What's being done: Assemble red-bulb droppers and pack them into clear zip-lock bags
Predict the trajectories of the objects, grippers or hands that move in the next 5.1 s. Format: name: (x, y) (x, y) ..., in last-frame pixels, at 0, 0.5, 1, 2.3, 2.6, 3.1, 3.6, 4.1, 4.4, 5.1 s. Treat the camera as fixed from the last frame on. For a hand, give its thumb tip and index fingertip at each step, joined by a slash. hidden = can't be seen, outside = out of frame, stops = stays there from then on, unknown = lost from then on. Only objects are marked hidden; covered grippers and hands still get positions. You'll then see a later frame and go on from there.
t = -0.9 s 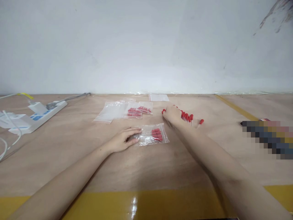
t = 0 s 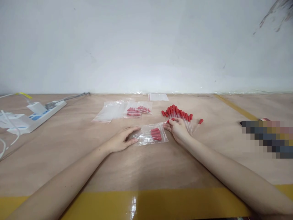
clear zip-lock bag: (151, 134) (151, 134) (151, 135) (149, 105) (144, 109) stops
clear zip-lock bag: (105, 112) (105, 112) (105, 112) (105, 112) (104, 114) (127, 135) (138, 135) (142, 137) stops
red-bulb dropper: (165, 123) (154, 128) hidden hidden hidden hidden hidden hidden hidden hidden
red-bulb dropper: hidden hidden hidden hidden hidden (177, 111) (182, 103) (166, 124) (163, 127) (164, 127)
left hand: (137, 140)/(141, 128) (138, 140)/(142, 128) (137, 140)/(141, 128) (112, 121)/(106, 115) (114, 123)/(106, 124) (136, 136)/(141, 135) (137, 144)/(147, 138) (143, 145)/(148, 132) stops
right hand: (169, 120)/(174, 119) (159, 128)/(160, 126) (156, 127)/(162, 123) (156, 103)/(155, 101) (150, 112)/(148, 110) (172, 106)/(174, 106) (180, 98)/(183, 98) (171, 116)/(175, 116) (166, 120)/(171, 120) (169, 118)/(173, 118)

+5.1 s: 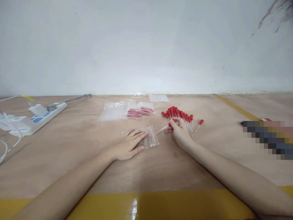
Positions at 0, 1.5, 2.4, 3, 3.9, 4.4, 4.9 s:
clear zip-lock bag: (143, 137) (148, 137) stops
red-bulb dropper: (164, 128) (153, 138) (151, 139) (152, 138) (148, 142) stops
red-bulb dropper: (198, 126) (198, 126) (198, 126) (198, 126) (199, 126) (172, 122) (156, 131)
right hand: (170, 119)/(173, 119) (159, 132)/(161, 132) (158, 135)/(162, 135) (160, 132)/(163, 133) (198, 124)/(199, 127) (177, 112)/(179, 110) (161, 128)/(166, 125)

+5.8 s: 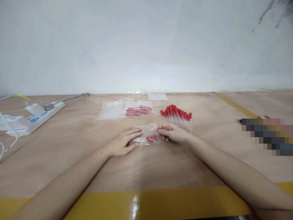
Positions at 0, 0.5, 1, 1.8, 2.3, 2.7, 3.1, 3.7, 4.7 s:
red-bulb dropper: (165, 117) (163, 116) (165, 119) (155, 130) (146, 134) (146, 134) (146, 134) (146, 134) hidden
red-bulb dropper: hidden hidden hidden hidden hidden (173, 112) (169, 109) (163, 122) (150, 130)
right hand: (158, 132)/(156, 132) (163, 118)/(162, 115) (164, 117)/(168, 107) (158, 130)/(160, 128) (156, 131)/(154, 128) (171, 112)/(174, 115) (168, 109)/(169, 112) (161, 121)/(168, 114) (151, 129)/(155, 127)

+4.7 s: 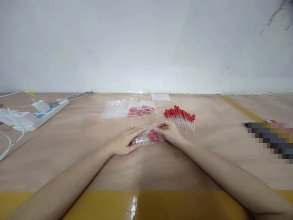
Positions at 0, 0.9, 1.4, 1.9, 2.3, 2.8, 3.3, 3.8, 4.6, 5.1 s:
red-bulb dropper: (153, 130) (149, 131) (147, 133) (147, 133) (147, 133) hidden hidden hidden hidden hidden
red-bulb dropper: hidden hidden (170, 115) (168, 119) (165, 121) (156, 126) (156, 127) (152, 129) (147, 131) hidden
red-bulb dropper: hidden (167, 118) (167, 118) (165, 120) (161, 123) stops
left hand: (141, 144)/(147, 130) (141, 145)/(147, 130) (140, 145)/(145, 132) (140, 145)/(143, 135) (140, 145)/(143, 136) (141, 145)/(143, 135) (141, 145)/(143, 134) (141, 145)/(145, 132) (140, 145)/(146, 131) (141, 146)/(148, 132)
right hand: (154, 129)/(158, 128) (160, 131)/(156, 130) (167, 120)/(167, 117) (167, 116)/(174, 104) (165, 119)/(171, 114) (159, 125)/(159, 124) (159, 124)/(160, 124) (156, 127)/(158, 124) (158, 126)/(154, 127) (153, 126)/(155, 129)

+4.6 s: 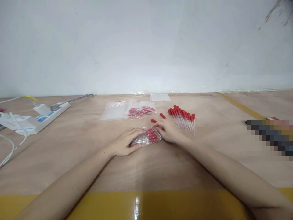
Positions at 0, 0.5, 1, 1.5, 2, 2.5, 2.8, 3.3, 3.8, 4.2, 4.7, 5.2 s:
clear zip-lock bag: (147, 136) (148, 136) (149, 136) (149, 136) (148, 138) (162, 100) (153, 108) (156, 108) stops
clear zip-lock bag: hidden hidden hidden hidden (113, 111) (113, 111) (114, 111) (109, 107) (155, 137) (153, 137) (151, 137) (150, 139)
red-bulb dropper: (158, 123) (158, 123) (158, 123) (158, 123) (158, 123) (158, 123) (158, 123) (161, 122) (181, 117) (177, 123) (168, 125) (159, 137)
left hand: (141, 146)/(146, 132) (141, 146)/(148, 133) (141, 147)/(149, 134) (141, 148)/(149, 135) (141, 149)/(150, 136) (114, 118)/(110, 111) (113, 120)/(113, 118) (103, 111)/(104, 109) (137, 141)/(144, 139) (141, 137)/(142, 128) (143, 143)/(148, 135) (144, 146)/(149, 130)
right hand: (157, 126)/(153, 127) (153, 126)/(155, 129) (155, 126)/(162, 132) (155, 131)/(161, 134) (154, 135)/(155, 133) (169, 102)/(167, 98) (156, 105)/(156, 102) (160, 122)/(159, 120) (179, 112)/(177, 113) (176, 119)/(182, 113) (171, 123)/(175, 121) (167, 135)/(165, 131)

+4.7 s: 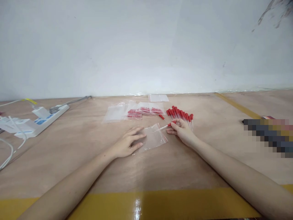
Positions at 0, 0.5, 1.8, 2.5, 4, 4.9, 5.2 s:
red-bulb dropper: (167, 126) (157, 137) (155, 140) (155, 143) stops
red-bulb dropper: (165, 120) (165, 120) (165, 120) (165, 120) (158, 135) (155, 140) (155, 140)
left hand: (142, 144)/(147, 136) (144, 147)/(148, 131) (144, 149)/(147, 135) (141, 148)/(146, 138) (142, 150)/(146, 135) stops
right hand: (170, 123)/(173, 122) (166, 135)/(164, 132) (163, 133)/(166, 133) (168, 120)/(168, 121) (164, 136)/(166, 133) (176, 109)/(177, 107) (175, 106)/(176, 107)

